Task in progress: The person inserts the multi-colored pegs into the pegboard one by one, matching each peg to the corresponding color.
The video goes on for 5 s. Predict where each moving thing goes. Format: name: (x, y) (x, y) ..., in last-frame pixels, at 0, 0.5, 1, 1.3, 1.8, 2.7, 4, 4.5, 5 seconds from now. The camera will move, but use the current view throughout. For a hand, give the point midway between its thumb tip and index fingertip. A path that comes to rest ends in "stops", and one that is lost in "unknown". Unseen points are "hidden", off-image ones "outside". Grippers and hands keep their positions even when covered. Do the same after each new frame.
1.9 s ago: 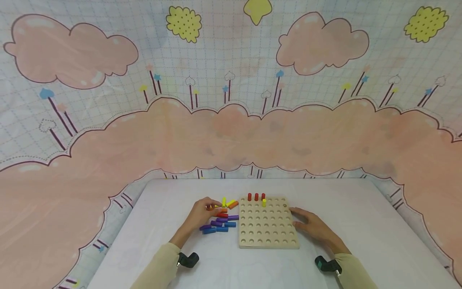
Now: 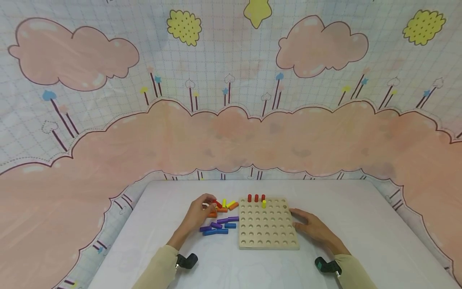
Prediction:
red peg: (217, 204) (223, 199) (231, 195) (235, 194) (240, 193) (242, 196) stops
left hand: (212, 202) (217, 196) (226, 193) (231, 192) (236, 192) (238, 195) (230, 190) (219, 193) (212, 199)

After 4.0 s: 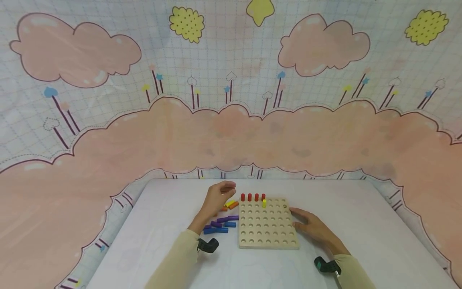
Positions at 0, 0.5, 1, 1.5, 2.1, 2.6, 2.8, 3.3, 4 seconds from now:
yellow peg: hidden (219, 204) (219, 204) (219, 204) (217, 204) (216, 199) (217, 197) (220, 197) (228, 195)
left hand: (231, 188) (220, 191) (213, 198) (210, 204) (209, 205) (210, 200) (211, 198) (214, 197) (223, 193)

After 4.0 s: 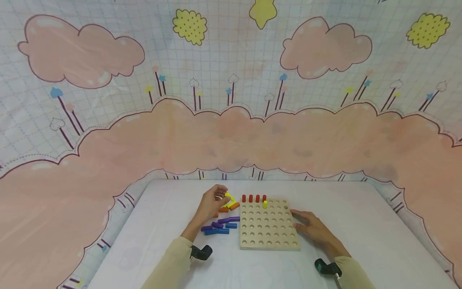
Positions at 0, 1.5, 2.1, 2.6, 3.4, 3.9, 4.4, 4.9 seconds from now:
yellow peg: (229, 196) (255, 198) (258, 201) stops
left hand: (224, 194) (251, 197) (253, 200) (253, 201) (253, 203) (249, 200) (238, 193) (226, 193)

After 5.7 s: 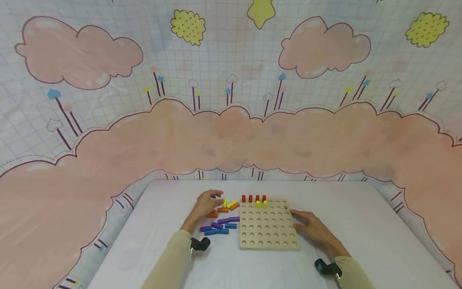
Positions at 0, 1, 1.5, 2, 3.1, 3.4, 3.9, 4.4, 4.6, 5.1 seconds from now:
yellow peg: (225, 204) (225, 202) (224, 201) (221, 197) (230, 198) (238, 198) (248, 199) (249, 201) stops
left hand: (219, 197) (221, 202) (219, 202) (217, 198) (226, 199) (233, 199) (243, 199) (245, 201) stops

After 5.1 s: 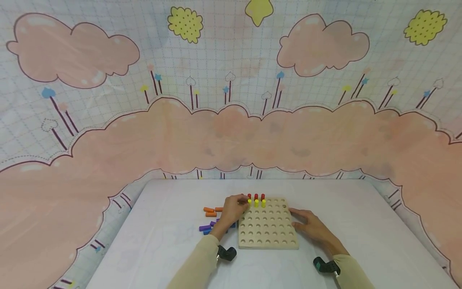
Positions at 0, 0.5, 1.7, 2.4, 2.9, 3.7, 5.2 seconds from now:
yellow peg: (231, 203) (231, 203) (231, 203) (231, 202) (228, 197) (222, 197) (242, 200)
left hand: (244, 202) (236, 198) (221, 203) (223, 204) (221, 198) (217, 192) (237, 198)

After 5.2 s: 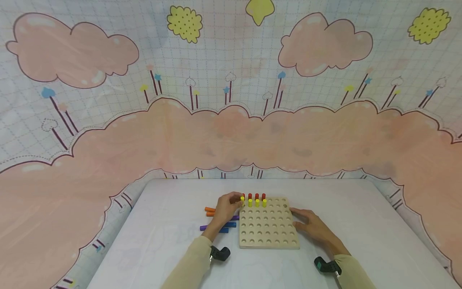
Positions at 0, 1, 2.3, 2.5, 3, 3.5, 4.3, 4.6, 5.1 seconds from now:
orange peg: (210, 209) (210, 209) (210, 209) (210, 209) (210, 209) (210, 209) (210, 209) (205, 207) (200, 207)
left hand: (238, 199) (238, 203) (227, 195) (222, 195) (207, 200) (200, 206) (200, 209) (196, 207) (194, 203)

